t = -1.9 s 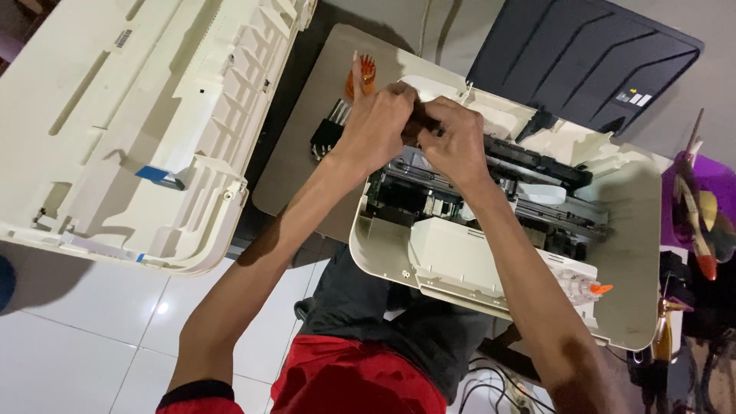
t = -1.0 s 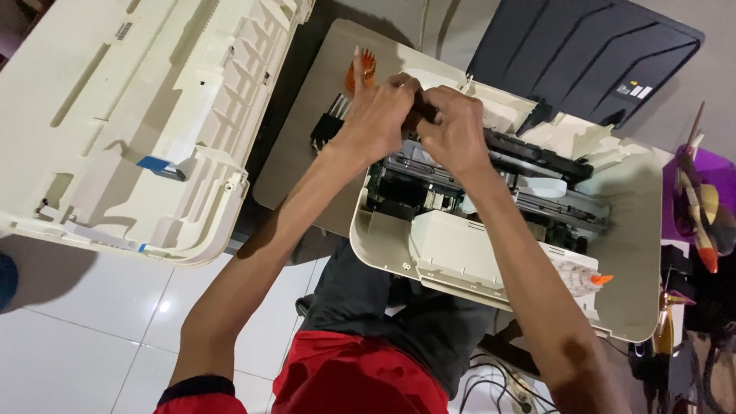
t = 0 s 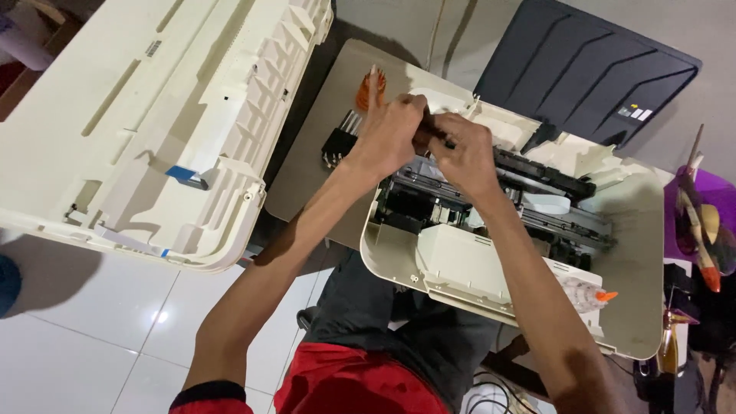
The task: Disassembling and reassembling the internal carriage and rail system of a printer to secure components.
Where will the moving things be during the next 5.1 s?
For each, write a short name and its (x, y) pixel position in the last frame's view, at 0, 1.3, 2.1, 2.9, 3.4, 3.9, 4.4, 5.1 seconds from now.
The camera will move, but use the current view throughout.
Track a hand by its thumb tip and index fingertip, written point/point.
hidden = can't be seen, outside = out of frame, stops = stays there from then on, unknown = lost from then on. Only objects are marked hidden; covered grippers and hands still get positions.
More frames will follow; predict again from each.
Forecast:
left hand: (400, 135)/(420, 109) (408, 138)/(420, 121) (406, 138)/(426, 104) (407, 138)/(421, 116) (416, 133)/(420, 124) (407, 136)/(421, 124) (408, 135)/(421, 112) (403, 136)/(421, 109)
right hand: (428, 134)/(419, 134) (432, 137)/(433, 138) (428, 123)/(428, 119) (433, 131)/(433, 122) (429, 136)/(425, 129) (437, 138)/(423, 131) (441, 140)/(426, 129) (440, 142)/(430, 135)

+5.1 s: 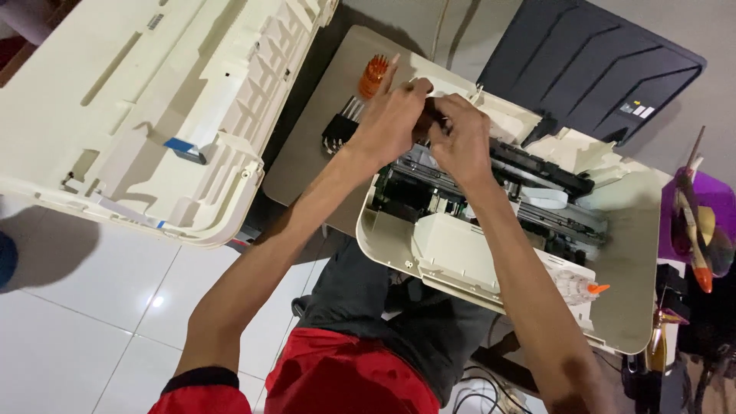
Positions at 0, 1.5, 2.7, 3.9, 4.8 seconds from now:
left hand: (405, 121)/(424, 95) (410, 123)/(425, 96) (409, 124)/(427, 94) (409, 126)/(428, 93) (407, 133)/(405, 121)
right hand: (442, 129)/(432, 121) (442, 131)/(425, 105) (438, 126)/(423, 107) (439, 126)/(432, 111) (449, 150)/(442, 149)

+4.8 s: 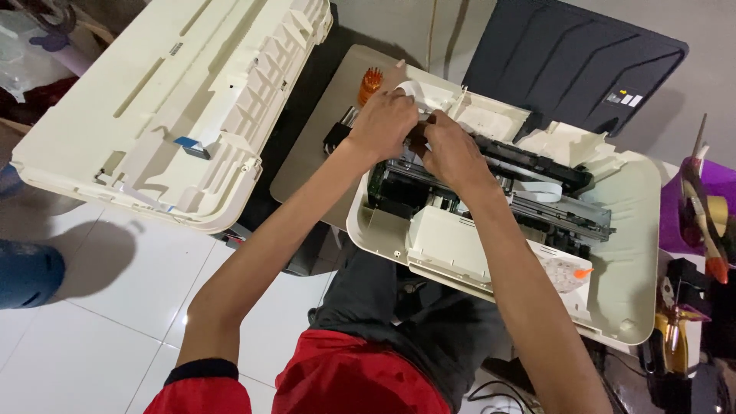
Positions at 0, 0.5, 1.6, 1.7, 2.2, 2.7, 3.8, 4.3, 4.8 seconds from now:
clear plastic cap with orange loop: (567, 274) (567, 274) (567, 274) (567, 274) (567, 274) hidden (421, 25) (401, 65) (387, 62)
small red-handled screwdriver: hidden hidden hidden hidden hidden (591, 129) (467, 8) (410, 45) (419, 28)
left hand: (399, 139)/(395, 127) (400, 132)/(401, 127) (409, 144)/(410, 123) (404, 145)/(407, 125) (429, 139)/(429, 132) (510, 147)/(511, 146) (478, 167)/(482, 159) (473, 153)/(472, 153) (468, 150)/(478, 148)
right hand: (437, 151)/(431, 151) (446, 132)/(456, 133) (447, 115)/(454, 120) (449, 115)/(455, 119) (472, 81)/(478, 60) (584, 153)/(587, 122) (445, 6)/outside (402, 55)/(406, 50) (393, 30)/(401, 27)

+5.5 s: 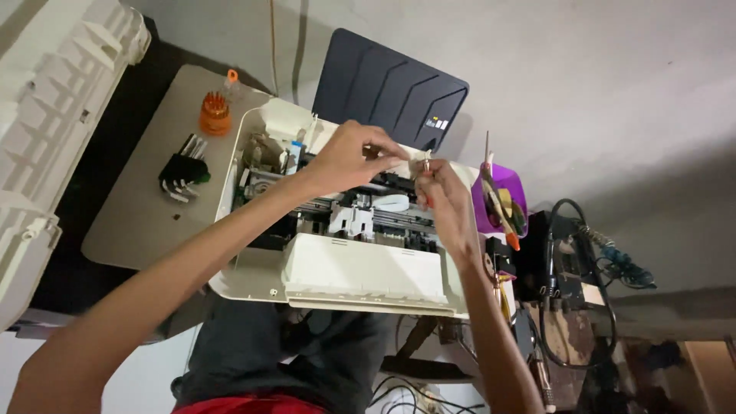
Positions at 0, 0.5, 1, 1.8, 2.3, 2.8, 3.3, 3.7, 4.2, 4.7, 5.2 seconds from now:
small red-handled screwdriver: (428, 178) (427, 162) (427, 171) (430, 182) (429, 182) (424, 189) (423, 166) (418, 168) (414, 167) (407, 164) hidden
left hand: (397, 164)/(406, 158) (404, 152)/(412, 137) (404, 161)/(415, 143) (406, 178)/(412, 167) (403, 169)/(407, 163) (402, 168)/(406, 164) (399, 160)/(405, 150) (397, 160)/(403, 151) (395, 159)/(401, 150) (393, 157)/(396, 152) (382, 159)/(385, 156)
right hand: (431, 183)/(422, 174) (408, 153)/(408, 151) (406, 162)/(409, 158) (399, 182)/(409, 176) (404, 172)/(410, 165) (406, 169)/(406, 161) (434, 168)/(420, 145) (422, 169)/(414, 156) (421, 168)/(409, 155) (414, 169)/(402, 154) (407, 172)/(401, 158)

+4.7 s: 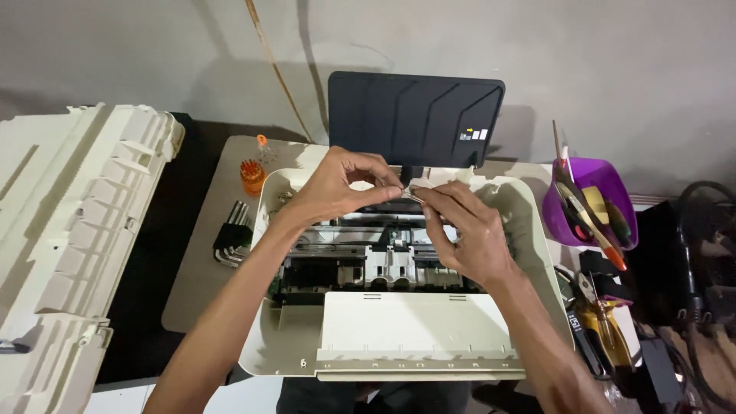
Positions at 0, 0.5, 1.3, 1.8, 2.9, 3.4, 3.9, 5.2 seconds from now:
small red-handled screwdriver: (420, 200) hidden hidden hidden (447, 216) (485, 197) hidden hidden
left hand: (400, 195)/(404, 188) (396, 195)/(399, 190) (399, 203)/(402, 209) (400, 207)/(404, 204) (411, 199)/(421, 199) (405, 198)/(400, 203) (403, 203)/(408, 200) (399, 217)/(403, 215)
right hand: (430, 203)/(410, 190) (424, 206)/(413, 193) (412, 205)/(411, 200) (415, 206)/(422, 201) (425, 200)/(421, 196) (462, 181)/(466, 175) (584, 243)/(588, 232) (555, 252)/(559, 249)

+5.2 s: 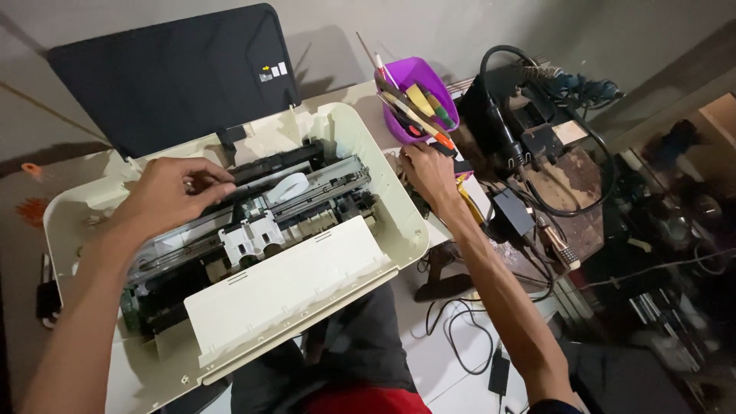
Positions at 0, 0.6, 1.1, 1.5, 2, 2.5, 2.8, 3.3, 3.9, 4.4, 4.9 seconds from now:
printer carriage and metal rail assembly: (247, 220) (247, 220) (247, 220) (247, 220) (247, 220) (247, 220) (250, 224) (265, 216) (266, 216) (263, 215) (254, 215)
left hand: (230, 191)/(236, 187) (230, 195)/(235, 191) (228, 196)/(233, 191) (224, 193)/(226, 189) (221, 186)/(224, 181) (214, 210)/(219, 208) (204, 230)/(209, 218) (230, 227)/(225, 216) (235, 221)/(226, 225) (229, 236)/(223, 219) (217, 250)/(206, 221)
right hand: (406, 157)/(408, 153) (434, 179)/(432, 173) (436, 168)/(425, 162) (406, 172)/(384, 155) (379, 172)/(370, 165) (352, 164)/(337, 165) (331, 204)/(305, 172) (332, 205)/(312, 170) (329, 203)/(312, 172) (324, 208)/(315, 166) (327, 213)/(302, 165)

